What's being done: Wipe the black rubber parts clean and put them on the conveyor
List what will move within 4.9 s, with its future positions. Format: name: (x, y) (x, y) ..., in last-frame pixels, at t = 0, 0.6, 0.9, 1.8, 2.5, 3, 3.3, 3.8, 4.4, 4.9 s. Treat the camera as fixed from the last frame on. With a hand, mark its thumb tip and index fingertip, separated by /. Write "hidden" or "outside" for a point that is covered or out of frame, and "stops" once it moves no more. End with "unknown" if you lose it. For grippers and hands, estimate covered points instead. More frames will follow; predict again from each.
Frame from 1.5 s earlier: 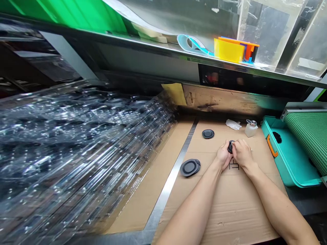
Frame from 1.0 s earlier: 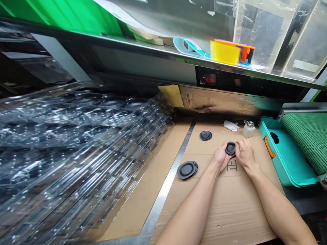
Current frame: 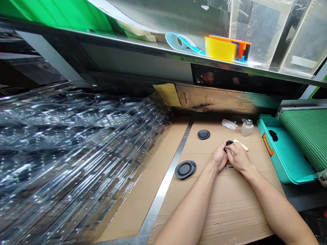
beige half-round sponge: (242, 145) (242, 145) (242, 145) (242, 145) (242, 145) (242, 145) (241, 144) (241, 142) (230, 151) (234, 150)
white cloth glove: (234, 145) (232, 149) (231, 147) hidden hidden hidden hidden (260, 152) stops
left hand: (226, 140)/(231, 142) (223, 140)/(232, 140) (223, 140)/(232, 140) (228, 141)/(231, 142) (227, 141)/(230, 139) (227, 141)/(230, 143) (226, 141)/(231, 142) (218, 140)/(226, 139) (222, 141)/(230, 141) (224, 142)/(230, 142)
right hand: (229, 150)/(226, 150) (232, 151)/(230, 152) (232, 149)/(231, 150) (233, 143)/(231, 144) (235, 144)/(234, 146) (230, 147)/(227, 148) (232, 147)/(230, 149) (241, 145)/(241, 141) (226, 159)/(223, 153) (233, 155)/(230, 153)

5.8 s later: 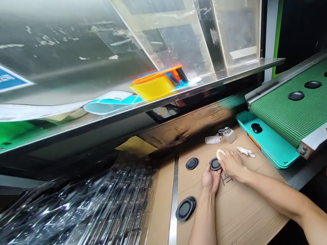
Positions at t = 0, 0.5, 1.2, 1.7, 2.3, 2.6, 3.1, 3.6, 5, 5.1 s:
black round rubber part: (215, 164) (214, 164) (215, 164) (214, 167) (209, 168) (210, 166) (217, 166) (220, 167) stops
beige half-round sponge: (221, 154) (221, 161) (221, 170) (216, 163) (224, 161) (226, 164) stops
white cloth glove: (246, 152) (246, 152) (246, 152) (246, 152) (246, 152) (235, 145) (218, 160) (219, 162) hidden hidden
left hand: (209, 164)/(213, 157) (209, 162)/(214, 156) (211, 162)/(217, 158) (211, 162)/(216, 156) (200, 162)/(207, 156) (204, 163)/(210, 156) (210, 159)/(221, 161) (214, 157)/(223, 164) (218, 157)/(226, 165) (217, 158)/(225, 163)
right hand: (219, 165)/(217, 156) (222, 167)/(219, 157) (220, 167)/(219, 166) (217, 162)/(219, 159) (224, 158)/(226, 158) (236, 147)/(237, 146) (222, 157)/(221, 159) (222, 161)/(224, 162) stops

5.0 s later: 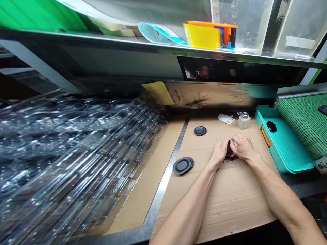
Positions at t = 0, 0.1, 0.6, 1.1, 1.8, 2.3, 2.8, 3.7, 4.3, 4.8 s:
black round rubber part: (229, 148) (228, 148) (224, 142) (225, 143) (218, 138) (218, 138) (220, 141) (214, 139) (213, 135) (221, 140)
beige half-round sponge: (234, 147) (234, 147) (234, 147) (234, 147) (234, 147) (229, 136) (226, 138) (229, 142) stops
white cloth glove: hidden hidden (227, 139) hidden hidden (251, 144) stops
left hand: (230, 137)/(233, 148) (229, 137)/(233, 146) (220, 137)/(227, 134) (222, 137)/(228, 136) (211, 134)/(219, 132) (211, 134)/(217, 132) (217, 137)/(222, 133) (209, 136)/(214, 132) (204, 129)/(215, 131) (229, 141)/(212, 124)
right hand: (232, 142)/(232, 145) (232, 143)/(232, 145) (228, 141)/(227, 141) (228, 142)/(226, 144) (239, 138)/(239, 136) (227, 141)/(228, 134) (225, 143)/(224, 137) (227, 146)/(227, 143) stops

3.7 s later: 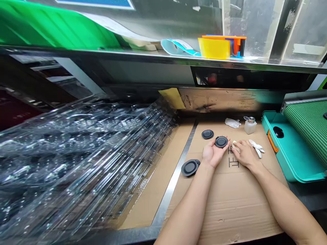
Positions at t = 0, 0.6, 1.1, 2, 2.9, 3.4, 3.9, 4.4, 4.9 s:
black round rubber part: (221, 142) (220, 138) (228, 143) (228, 148) (232, 151) (233, 153) (234, 152) (235, 154) (226, 148)
white cloth glove: (257, 148) (257, 148) (257, 148) (246, 143) hidden hidden hidden hidden (262, 153)
left hand: (216, 139)/(220, 135) (211, 132)/(222, 134) (235, 145)/(219, 128) (222, 137)/(233, 144) (229, 139)/(238, 150) (231, 140)/(238, 148) (233, 141)/(238, 152) (234, 142)/(237, 153) (223, 140)/(229, 145)
right hand: (233, 149)/(233, 146) (233, 149)/(233, 145) (235, 149)/(234, 146) (248, 142)/(246, 142) (237, 146)/(236, 147) (237, 147)/(235, 147) (237, 147)/(238, 147) (239, 149)/(237, 148) (237, 150)/(238, 147)

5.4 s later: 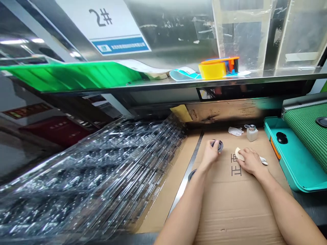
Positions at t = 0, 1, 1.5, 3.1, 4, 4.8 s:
black round rubber part: (218, 145) (213, 143) (217, 142) hidden (212, 142) (212, 142)
black round rubber part: (322, 122) (322, 122) (322, 122) (316, 125) (225, 155) (226, 156)
beige half-round sponge: (239, 154) (239, 155) (237, 157) (239, 159) (229, 154) (235, 147)
left hand: (219, 140)/(217, 142) (217, 148)/(211, 139) (220, 146)/(215, 134) (299, 102)/(319, 120) (223, 150)/(230, 149) (222, 149)/(229, 149)
right hand: (239, 159)/(240, 156) (238, 161)/(240, 158) (235, 163)/(237, 159) (237, 163)/(236, 159) (227, 162)/(226, 156) (235, 152)/(236, 146)

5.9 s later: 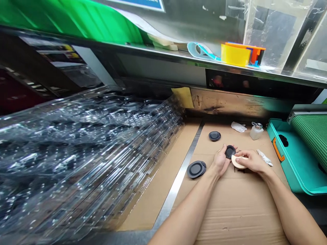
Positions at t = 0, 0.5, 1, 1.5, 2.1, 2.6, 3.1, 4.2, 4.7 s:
black round rubber part: (230, 152) (227, 149) (242, 160) (238, 156) (233, 150) (234, 151) (230, 152) stops
beige half-round sponge: (238, 162) (260, 168) stops
white cloth glove: (265, 157) (262, 154) (263, 125) (262, 124) (243, 137) (236, 151) (231, 147) hidden hidden
left hand: (225, 143)/(232, 144) (221, 143)/(227, 142) (242, 150)/(248, 154) (236, 145)/(242, 148) (229, 142)/(235, 143) (230, 144)/(235, 145) stops
right hand: (236, 159)/(233, 157) (262, 155)/(262, 154) (266, 128)/(264, 124) (265, 125)/(262, 124) (245, 138)/(244, 137) (239, 157)/(233, 151) (235, 157)/(229, 149) (234, 161)/(229, 153) (231, 156)/(231, 149)

